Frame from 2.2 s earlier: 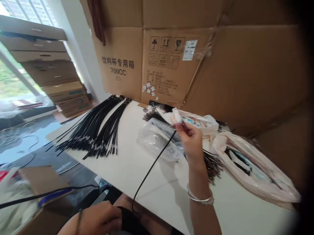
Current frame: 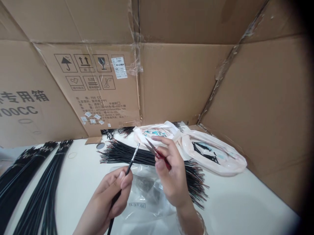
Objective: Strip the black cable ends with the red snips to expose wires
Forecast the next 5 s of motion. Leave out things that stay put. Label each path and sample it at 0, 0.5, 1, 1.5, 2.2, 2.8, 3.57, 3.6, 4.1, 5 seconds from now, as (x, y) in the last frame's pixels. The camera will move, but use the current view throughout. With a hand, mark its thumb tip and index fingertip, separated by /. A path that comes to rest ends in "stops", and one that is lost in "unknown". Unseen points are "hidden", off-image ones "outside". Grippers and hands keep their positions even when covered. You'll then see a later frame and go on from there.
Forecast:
black cable: (128, 171) (122, 173) (122, 172) (123, 171) (123, 172) (131, 174) (163, 191) (163, 191) (158, 200) (145, 212)
red snips: (159, 155) (156, 167) (154, 168) (153, 171) (151, 170) (144, 165) (165, 159) (165, 157) (175, 186) (168, 181)
left hand: (129, 167)/(126, 189) (121, 171)/(117, 193) (121, 171)/(115, 191) (120, 172)/(115, 191) (122, 175)/(115, 189) (132, 181)/(125, 192) (155, 192)/(158, 209) (155, 193)/(158, 210) (156, 203)/(156, 221) (139, 208)/(148, 214)
right hand: (150, 157)/(150, 143) (149, 165)/(154, 158) (147, 167)/(150, 162) (145, 167)/(148, 164) (144, 169)/(146, 167) (150, 165)/(155, 169) (161, 162)/(169, 162) (161, 166)/(168, 162) (172, 196)/(174, 198) (158, 221)/(176, 197)

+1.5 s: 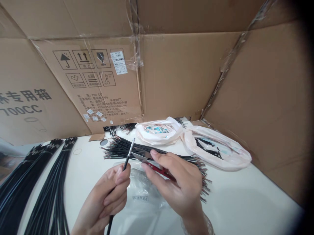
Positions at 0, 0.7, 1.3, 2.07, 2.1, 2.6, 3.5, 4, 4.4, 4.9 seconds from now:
black cable: (125, 166) (126, 167) (134, 169) (166, 185) (165, 185) (160, 194) (148, 205) (120, 176) (116, 165) outside
red snips: (155, 166) (153, 165) (146, 160) (166, 154) (167, 152) (178, 180) (170, 175) (154, 179) (185, 134) (163, 123)
blue-silver foil scrap: hidden hidden hidden hidden hidden hidden hidden (133, 172) (174, 124) hidden
left hand: (122, 167)/(118, 185) (124, 170)/(118, 183) (134, 175)/(128, 186) (158, 186)/(161, 202) (157, 187)/(160, 203) (159, 196)/(159, 213) (142, 201)/(151, 207) (118, 179)/(126, 187) (118, 169)/(122, 171) (75, 190)/(85, 206)
right hand: (147, 162)/(150, 158) (146, 164)/(148, 161) (152, 160)/(157, 164) (163, 157)/(171, 157) (163, 161)/(170, 157) (175, 190)/(177, 191) (160, 213)/(179, 190) (134, 177)/(139, 183) (171, 129)/(169, 133) (160, 125)/(163, 122)

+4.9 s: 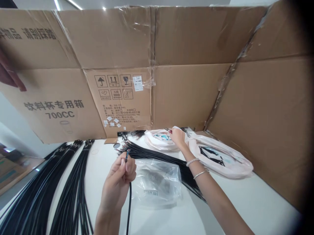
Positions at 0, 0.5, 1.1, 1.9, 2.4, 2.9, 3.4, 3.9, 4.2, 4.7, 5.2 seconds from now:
black cable: (130, 186) (133, 187) (135, 227) (138, 233) (146, 232) (144, 185) (142, 179) stops
red snips: (170, 131) (169, 132) (168, 169) (187, 176) (172, 132) (156, 175) (153, 175) stops
left hand: (126, 158)/(126, 172) (127, 157)/(126, 174) (127, 185)/(125, 195) (134, 190)/(131, 199) (143, 186)/(141, 201) (143, 184)/(141, 197) (142, 180)/(141, 186) (143, 181)/(142, 188) stops
right hand: (168, 133)/(170, 130) (164, 131)/(167, 130) (161, 170)/(164, 167) (185, 173)/(179, 171) (167, 134)/(169, 133) (150, 179)/(157, 179) (149, 178)/(155, 179) (149, 179)/(156, 177) stops

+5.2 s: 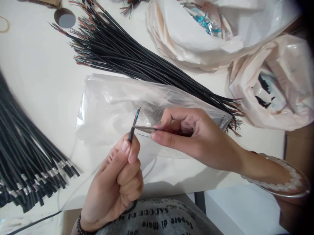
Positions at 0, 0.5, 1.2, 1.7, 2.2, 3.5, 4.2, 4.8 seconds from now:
black cable: (131, 135) (133, 131) (130, 130) (131, 131) (133, 131) (135, 130) (136, 131) (133, 132)
left hand: (128, 140)/(130, 162) (134, 135)/(132, 154) (131, 132)/(139, 145) (132, 132)/(140, 144) (134, 133)/(140, 147) (135, 136)/(139, 141) (134, 139)/(138, 140) (131, 143)/(134, 130)
right hand: (145, 147)/(173, 142) (144, 139)/(167, 133) (151, 134)/(171, 137) (148, 137)/(171, 136) (144, 142)/(170, 134) (152, 131)/(169, 134) (144, 134)/(168, 133) (154, 134)/(167, 137)

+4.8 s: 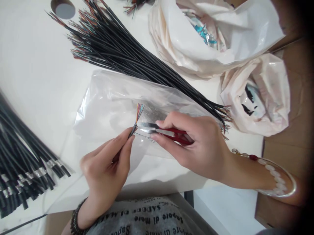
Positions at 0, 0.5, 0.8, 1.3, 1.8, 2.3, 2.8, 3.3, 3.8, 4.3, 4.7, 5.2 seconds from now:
black cable: (132, 133) (132, 135) (130, 145) (124, 162) (120, 163) (129, 134) (138, 161) (149, 169) (150, 175) (130, 152) (132, 150) (133, 152)
red snips: (164, 132) (167, 135) (163, 150) (149, 174) (147, 174) (162, 136) (176, 148) (190, 156) (184, 146) (170, 165) (153, 153) (154, 155)
left hand: (129, 143)/(133, 130) (126, 144)/(134, 130) (126, 147)/(129, 136) (118, 156)/(118, 152) (119, 157)/(118, 153) (127, 141)/(131, 132) (134, 156)/(140, 150) (148, 170)/(159, 187) (139, 161)/(154, 173) (133, 148)/(145, 155) (134, 148)/(145, 155) (132, 151)/(143, 160)
right hand: (154, 135)/(166, 138) (158, 139)/(168, 142) (155, 154)/(161, 155) (147, 184)/(145, 164) (145, 179)/(143, 164) (152, 138)/(166, 145) unknown

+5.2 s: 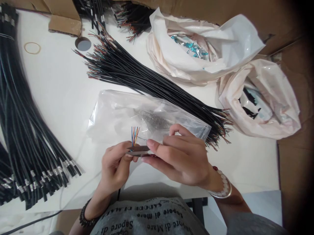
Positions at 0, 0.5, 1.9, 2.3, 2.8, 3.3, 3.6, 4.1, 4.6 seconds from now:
black cable: (132, 151) (132, 154) (133, 157) (131, 144) (130, 148) (133, 144) (135, 141) (140, 137) (134, 144)
red snips: (147, 151) (149, 154) (160, 139) (154, 145) (154, 147) (156, 145) (158, 142) (156, 136) (161, 147)
left hand: (132, 150)/(140, 158) (132, 152)/(139, 161) (133, 141)/(143, 151) (128, 143)/(135, 150) (126, 148)/(133, 158) (131, 146)/(134, 156) (133, 142)/(137, 152) (138, 139)/(142, 144) (135, 144)/(133, 148)
right hand: (144, 157)/(145, 145) (146, 161)/(147, 149) (148, 142)/(157, 143) (144, 148)/(155, 148) (144, 152)/(158, 154) (145, 148)/(159, 153) (147, 143)/(158, 147) (148, 135)/(157, 140) (148, 151)/(167, 152)

